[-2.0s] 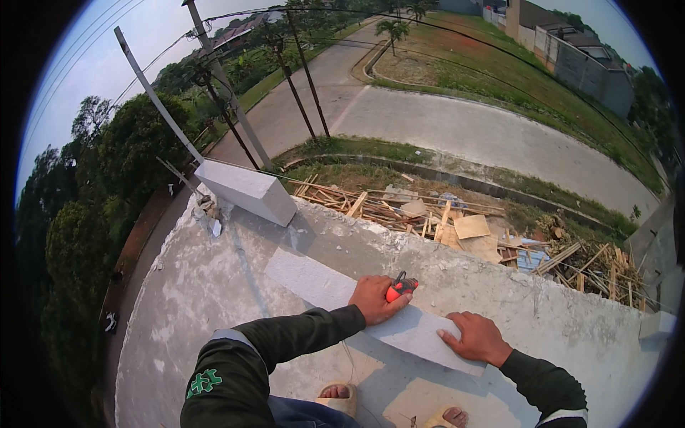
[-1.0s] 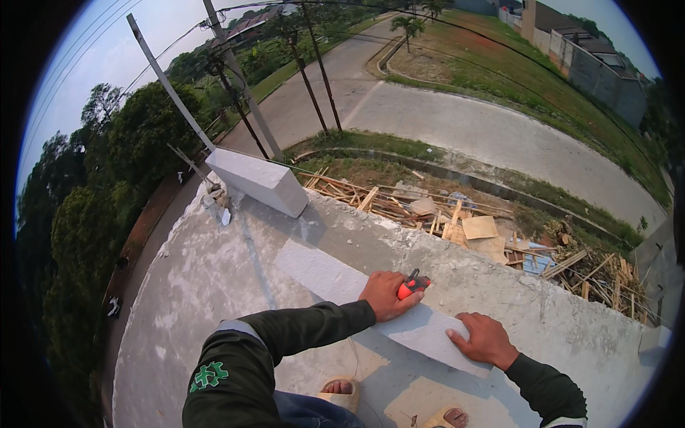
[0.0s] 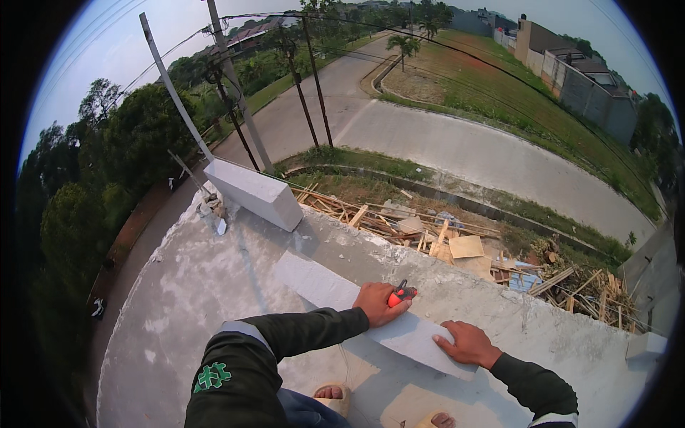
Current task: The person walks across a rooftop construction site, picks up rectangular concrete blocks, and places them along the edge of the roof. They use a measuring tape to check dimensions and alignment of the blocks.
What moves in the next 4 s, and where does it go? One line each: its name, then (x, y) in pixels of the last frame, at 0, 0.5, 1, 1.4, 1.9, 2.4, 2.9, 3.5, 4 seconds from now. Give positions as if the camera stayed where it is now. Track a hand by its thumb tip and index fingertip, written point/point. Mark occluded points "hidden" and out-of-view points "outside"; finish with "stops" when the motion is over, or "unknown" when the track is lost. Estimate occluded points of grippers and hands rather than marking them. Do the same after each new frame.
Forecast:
red and black tape measure: (400, 295) (412, 271) (416, 266) (404, 270) (401, 266) (402, 264) (388, 261) (380, 256) hidden
left hand: (410, 303)/(394, 301) (415, 283)/(399, 279) (425, 273)/(408, 275) (412, 280)/(401, 285) (407, 277)/(397, 281) (409, 277)/(397, 279) (395, 269)/(386, 273) (385, 263)/(379, 264) (376, 249)/(368, 253)
right hand: (439, 336)/(445, 327) (450, 293)/(458, 290) (453, 297)/(461, 299) (451, 296)/(456, 293) (455, 292)/(460, 291) (460, 292)/(465, 290) (457, 294)/(457, 293) (450, 279)/(452, 277) (444, 268)/(447, 265)

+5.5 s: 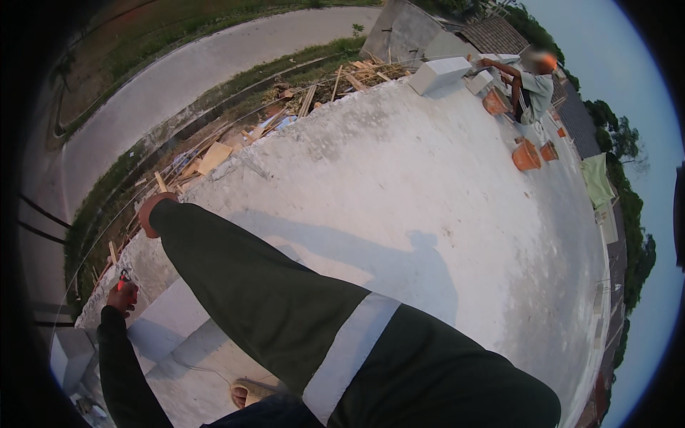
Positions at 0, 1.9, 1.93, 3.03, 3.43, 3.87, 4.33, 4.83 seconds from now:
light grey concrete block: (171, 319) (171, 319) (171, 319) (171, 319) (171, 319) (171, 319) (171, 319) (129, 362)
red and black tape measure: (123, 284) (124, 287) (124, 286) (126, 282) (129, 281) (137, 278) (125, 283) (126, 410)
left hand: (130, 283)/(132, 291) (130, 287)/(132, 294) (130, 286)/(132, 293) (135, 281)/(137, 291) (140, 279)/(143, 289) (147, 279)/(147, 292) (133, 282)/(135, 297) (123, 412)/(122, 399)
right hand: (158, 233)/(159, 225) (160, 236)/(161, 226) (160, 236)/(161, 226) (166, 227)/(167, 223) (173, 225)/(176, 221) (177, 229)/(181, 221) (166, 259)/(163, 242) (182, 359)/(137, 335)

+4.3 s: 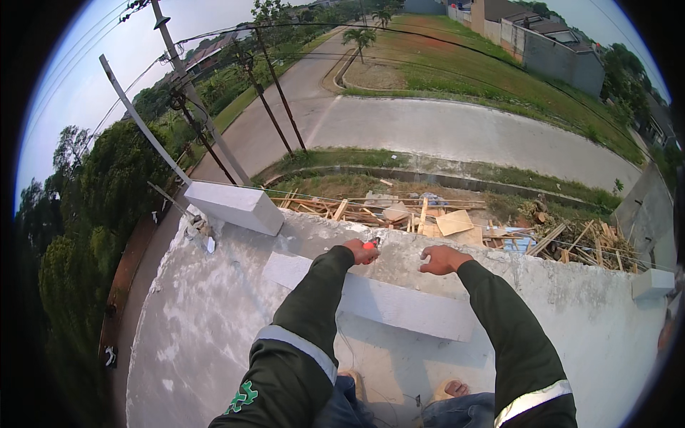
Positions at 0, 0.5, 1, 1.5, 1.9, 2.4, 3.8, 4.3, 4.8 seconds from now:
light grey concrete block: (369, 299) (348, 291) (356, 291) (353, 265) (338, 236) (329, 239) (347, 244) stops
red and black tape measure: (370, 246) (252, 282) (298, 325) (305, 325) (307, 325) (306, 328) (267, 337) outside outside
left hand: (378, 253)/(366, 260) (249, 280)/(259, 276) (304, 323)/(294, 324) (311, 323)/(298, 322) (312, 323)/(298, 321) (313, 325)/(299, 324) (278, 326)/(268, 326) outside outside
right hand: (421, 270)/(425, 258) (361, 326)/(350, 281) (371, 319)/(356, 276) (365, 281)/(350, 240) (344, 245)/(329, 212) (340, 248)/(326, 216) (498, 419)/(535, 386) outside unknown

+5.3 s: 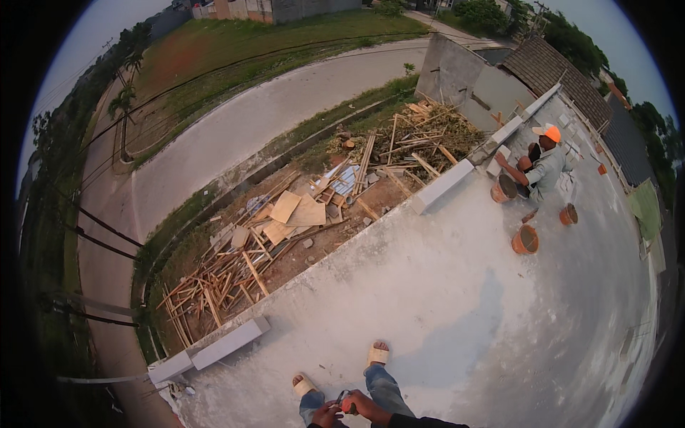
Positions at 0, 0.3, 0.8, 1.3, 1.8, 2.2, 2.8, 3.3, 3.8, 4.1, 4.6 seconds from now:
red and black tape measure: (347, 403) (399, 398) (396, 383) (395, 334) (377, 279) (319, 255) (288, 265) (281, 264) (271, 272) (264, 277) (259, 282)
left hand: (337, 404)/(337, 401) (381, 395)/(383, 395) (386, 384)/(386, 381) (293, 359)/(298, 351) (382, 381)/(373, 391) (383, 372)/(374, 382) (381, 363)/(375, 373) stops
right hand: (345, 402)/(343, 401) (400, 386)/(396, 382) (392, 391)/(390, 383) (404, 341)/(408, 339) (371, 286)/(380, 280) (319, 259)/(320, 251) (287, 266)/(288, 260) (279, 265)/(279, 258) (269, 273)/(271, 267) (263, 278)/(264, 272) (259, 283)/(260, 278)

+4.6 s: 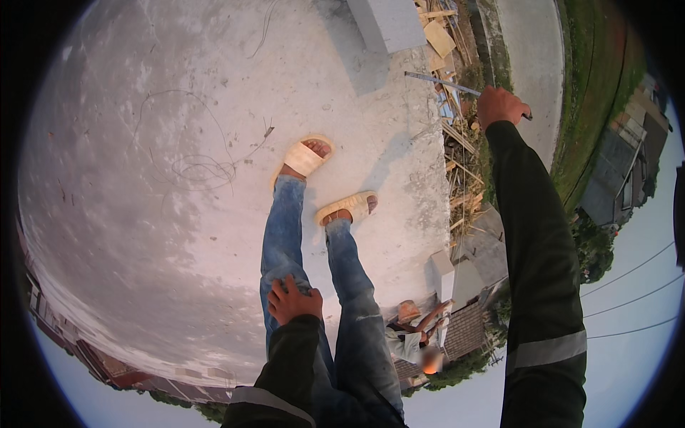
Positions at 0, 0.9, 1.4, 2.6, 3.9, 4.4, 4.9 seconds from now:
red and black tape measure: (489, 97) (489, 93) (488, 93) (506, 96) stops

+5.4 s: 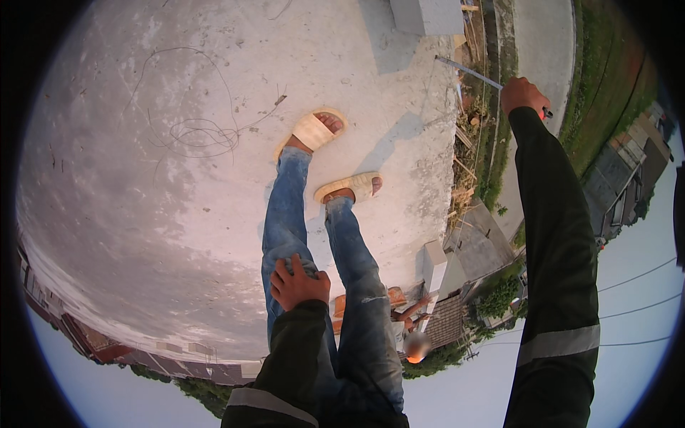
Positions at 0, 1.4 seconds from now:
red and black tape measure: (528, 101) (489, 205)
right hand: (513, 90)/(516, 92) (488, 205)/(492, 205)

